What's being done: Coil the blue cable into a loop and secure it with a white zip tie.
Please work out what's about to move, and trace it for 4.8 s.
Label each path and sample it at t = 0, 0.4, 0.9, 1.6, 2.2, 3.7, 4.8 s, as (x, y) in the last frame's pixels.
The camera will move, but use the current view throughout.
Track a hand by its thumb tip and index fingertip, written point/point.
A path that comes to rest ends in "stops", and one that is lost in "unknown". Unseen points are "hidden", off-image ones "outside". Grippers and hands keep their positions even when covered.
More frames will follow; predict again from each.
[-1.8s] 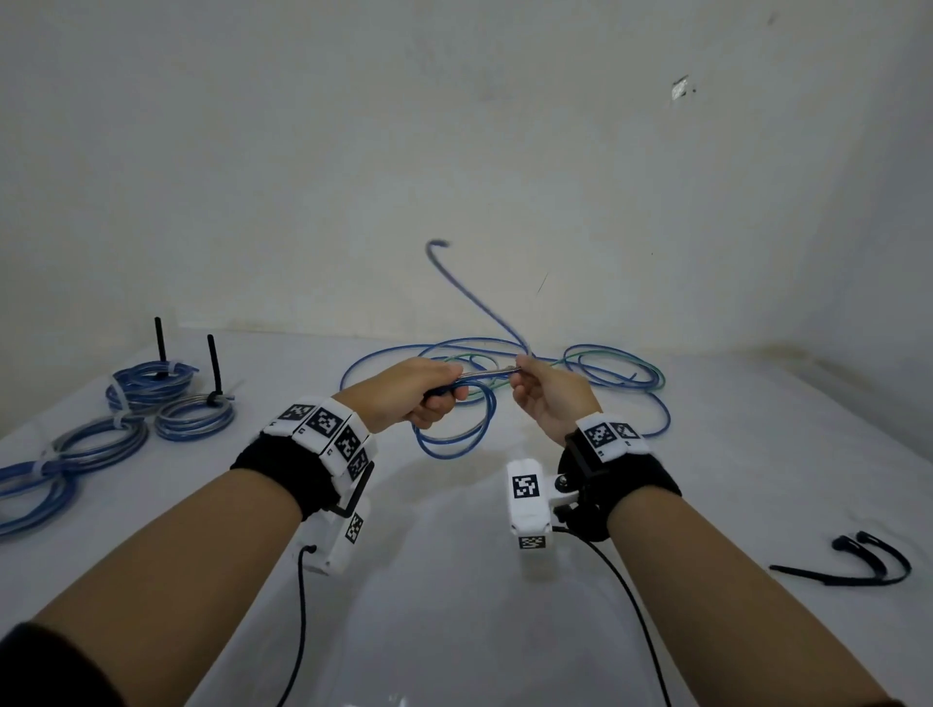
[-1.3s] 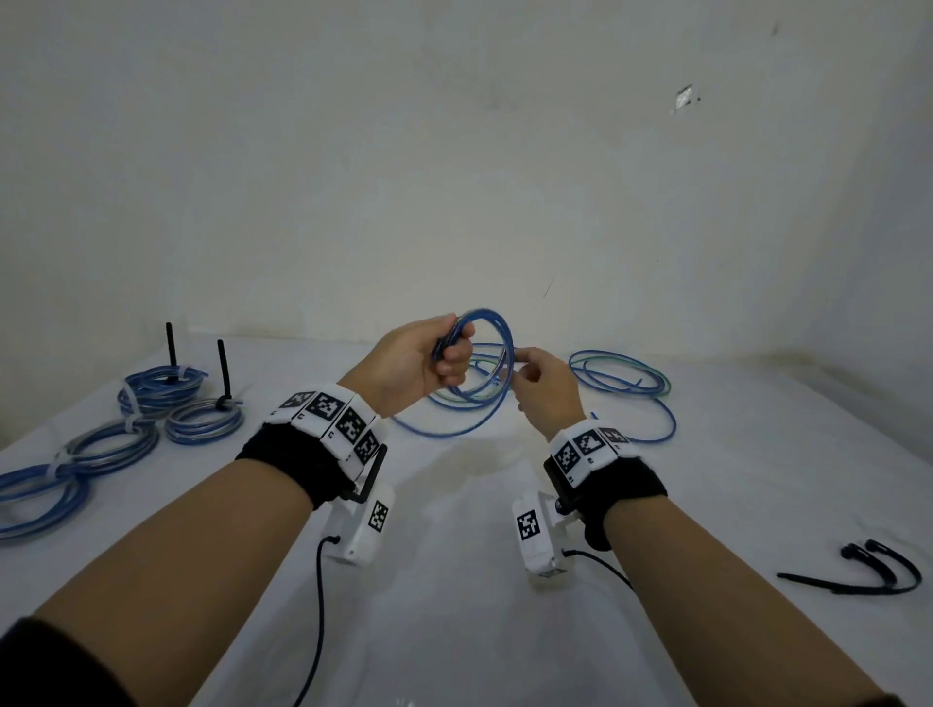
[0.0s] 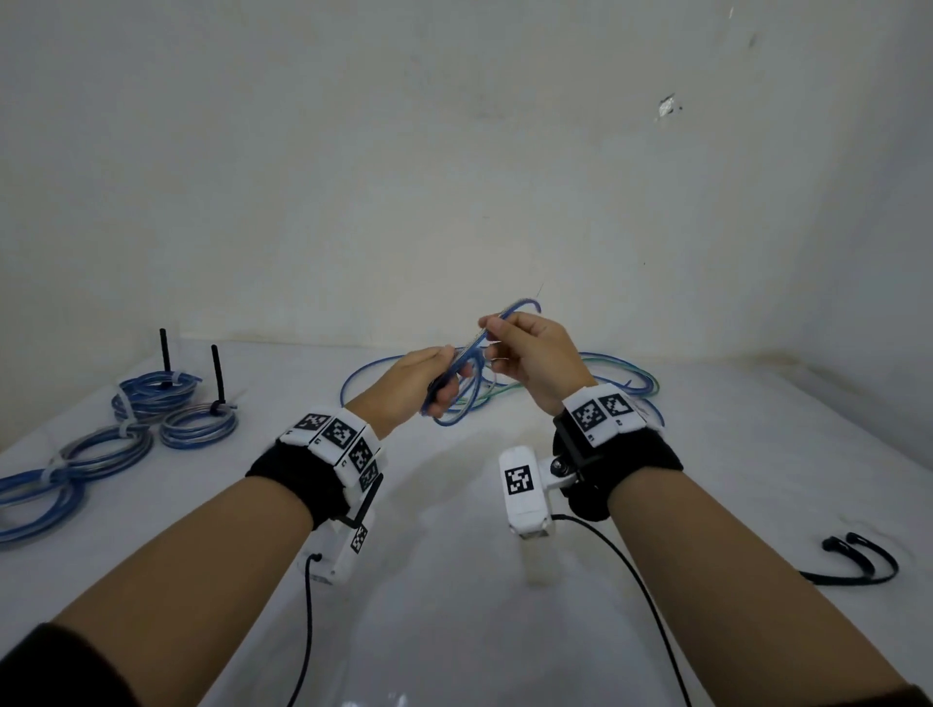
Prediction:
blue cable: (461, 379) (457, 385) (468, 395) (469, 339) (462, 329) (484, 395) (506, 401)
left hand: (450, 345)/(467, 375) (449, 337)/(457, 367) (456, 354)/(473, 389) (437, 308)/(462, 319) (419, 303)/(440, 320) (470, 345)/(470, 352) (493, 341)/(495, 359)
right hand: (489, 324)/(483, 328) (496, 347)/(500, 331) (518, 337)/(509, 344) (501, 370)/(503, 361) (470, 369)/(476, 352) (470, 368)/(485, 354) (510, 364)/(511, 358)

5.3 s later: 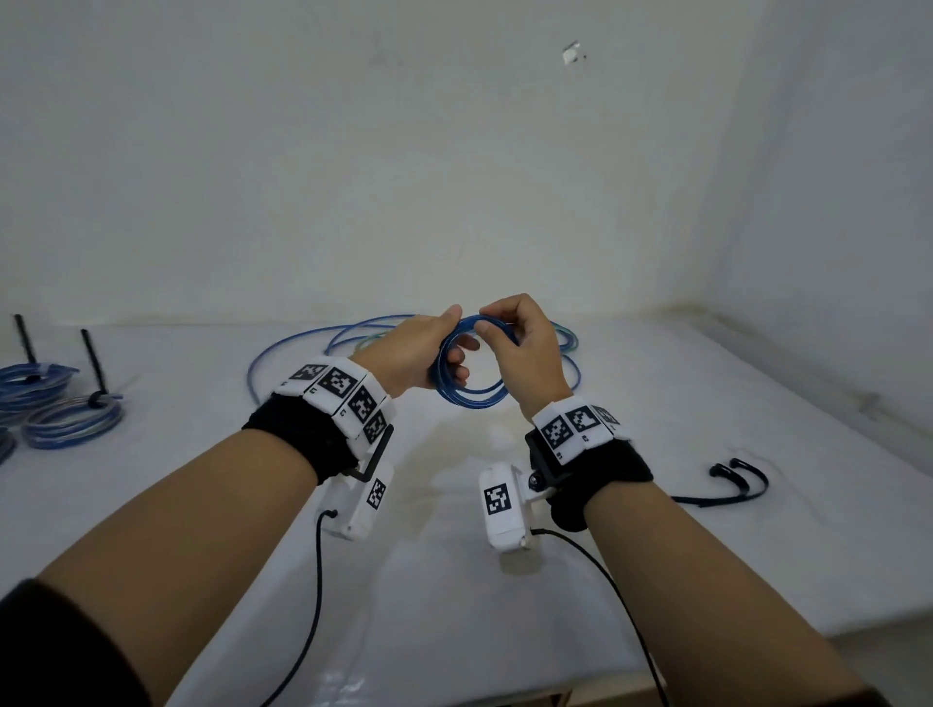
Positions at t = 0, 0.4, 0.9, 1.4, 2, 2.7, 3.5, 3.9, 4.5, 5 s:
blue cable: (474, 361) (598, 378) (645, 378) (648, 377) (555, 349) (380, 344) (357, 367) (342, 351) stops
white zip tie: hidden hidden hidden hidden (636, 331) (419, 335) (376, 289) (352, 310) (333, 306) (341, 306)
left hand: (460, 303)/(478, 339) (587, 323)/(607, 355) (624, 331)/(641, 354) (631, 333)/(647, 356) (529, 306)/(550, 329) (348, 311)/(366, 326) (336, 319)/(353, 333) (324, 302)/(337, 310) stops
right hand: (481, 325)/(486, 316) (615, 335)/(621, 338) (743, 430)/(760, 437) (774, 451)/(783, 457) (632, 341)/(624, 331) (421, 331)/(417, 333) (366, 308)/(356, 323) (362, 291)/(362, 294) (348, 314)/(347, 330) (357, 316)/(355, 336)

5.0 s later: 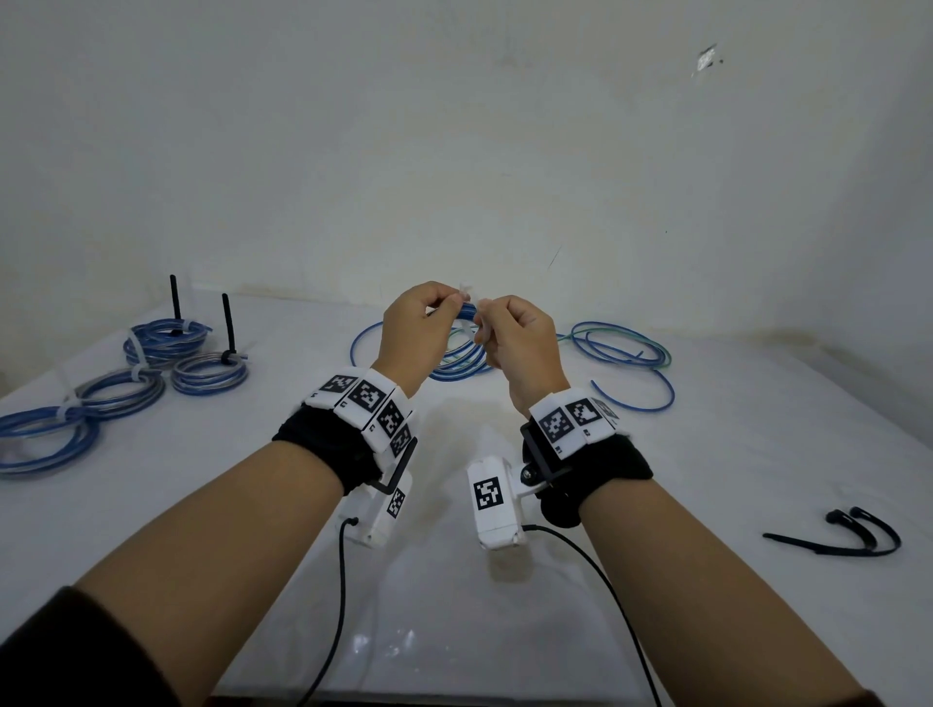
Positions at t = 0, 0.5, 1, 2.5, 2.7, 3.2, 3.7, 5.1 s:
blue cable: (461, 344) (457, 347) (461, 349) (472, 378) (475, 383) (482, 389) (484, 377) (483, 376)
white zip tie: (468, 297) (469, 301) (475, 311) (498, 336) (502, 337) (498, 346) (499, 333) (490, 330)
left hand: (452, 293)/(466, 299) (454, 298)/(467, 294) (456, 309)/(467, 308) (477, 339)/(483, 342) (481, 338)/(489, 344) (487, 340)/(492, 345) (485, 329)/(500, 324) (475, 318)/(486, 327)
right hand: (482, 309)/(482, 328) (485, 315)/(484, 331) (489, 321)/(492, 337) (511, 314)/(515, 322) (515, 312)/(507, 318) (509, 318)/(507, 322) (510, 308)/(507, 312) (490, 313)/(496, 316)

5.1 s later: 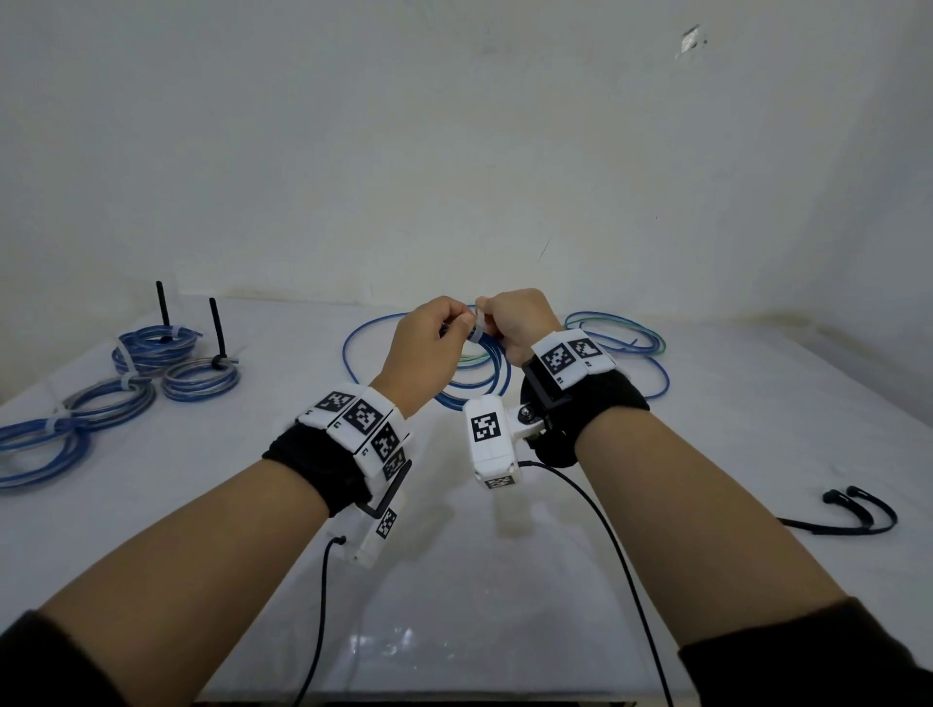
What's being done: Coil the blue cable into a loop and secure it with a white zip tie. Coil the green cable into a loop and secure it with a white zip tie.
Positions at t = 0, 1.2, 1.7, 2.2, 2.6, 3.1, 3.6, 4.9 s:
blue cable: (472, 370) (342, 340) (185, 377) (135, 445) stops
white zip tie: (478, 324) (346, 295) (199, 340) (146, 391) (150, 388) stops
green cable: (472, 361) (472, 361) (472, 361) (472, 361) (472, 361) (472, 361) (461, 255) hidden
left hand: (463, 312)/(474, 321) (332, 296)/(340, 309) (112, 290)/(139, 328) (73, 325)/(78, 336) (314, 302)/(315, 311) (436, 315)/(436, 323) (445, 301)/(445, 288) (460, 285)/(469, 309)
right hand: (479, 306)/(485, 309) (396, 303)/(393, 310) (227, 369)/(228, 381) (154, 407)/(175, 413) (389, 353)/(398, 350) (495, 360)/(480, 345) (472, 308)/(470, 310) (476, 303)/(466, 299)

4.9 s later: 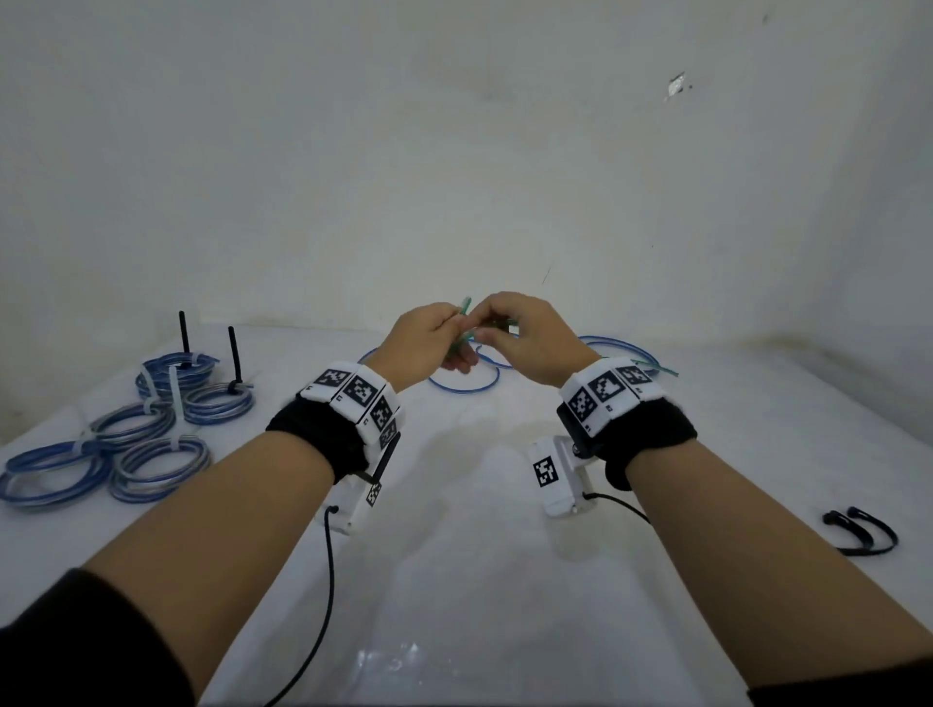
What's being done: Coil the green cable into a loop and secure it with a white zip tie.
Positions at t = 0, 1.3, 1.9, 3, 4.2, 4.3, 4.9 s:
green cable: (469, 332) (463, 316) (453, 354) (411, 299) (461, 373) (460, 371) (460, 359)
left hand: (464, 314)/(472, 336) (438, 258)/(452, 281) (451, 335)/(453, 363) (398, 257)/(413, 269) (466, 342)/(452, 389) (465, 336)/(459, 381) (454, 316)/(454, 350)
right hand: (478, 330)/(469, 327) (497, 338)/(485, 337) (477, 355)/(475, 356) (478, 409)/(469, 405) (503, 336)/(492, 339) stops

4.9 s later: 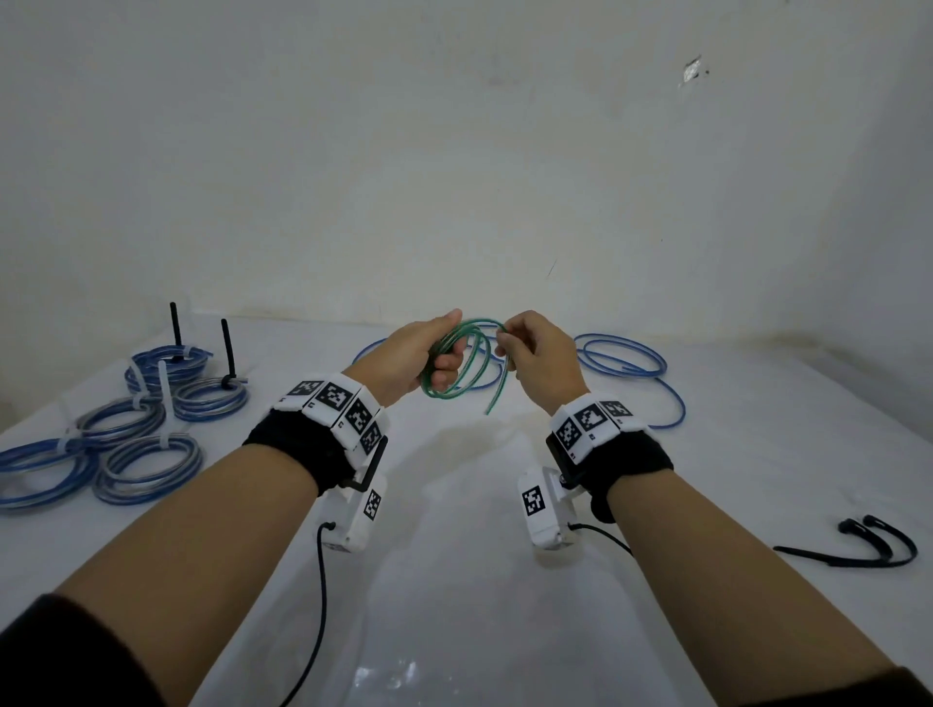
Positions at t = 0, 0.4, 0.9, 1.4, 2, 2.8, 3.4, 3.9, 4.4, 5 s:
green cable: (464, 359) (462, 336) (463, 333) (463, 358) (475, 342) (460, 353) (474, 361) (475, 357) (521, 274) (475, 341)
left hand: (456, 312)/(457, 348) (438, 290)/(456, 315) (440, 292)/(459, 314) (450, 310)/(461, 338) (456, 282)/(465, 324) (444, 304)/(450, 332) (468, 300)/(479, 337) (469, 300)/(476, 332) (439, 303)/(456, 319) (450, 287)/(476, 296)
right hand: (506, 336)/(504, 338) (485, 346)/(490, 345) (480, 352)/(480, 348) (483, 316)/(471, 302) (512, 343)/(505, 353) (481, 316)/(480, 292) (494, 326)/(483, 335) (493, 322)/(484, 339) (553, 275)/(539, 281) (504, 314)/(495, 334)

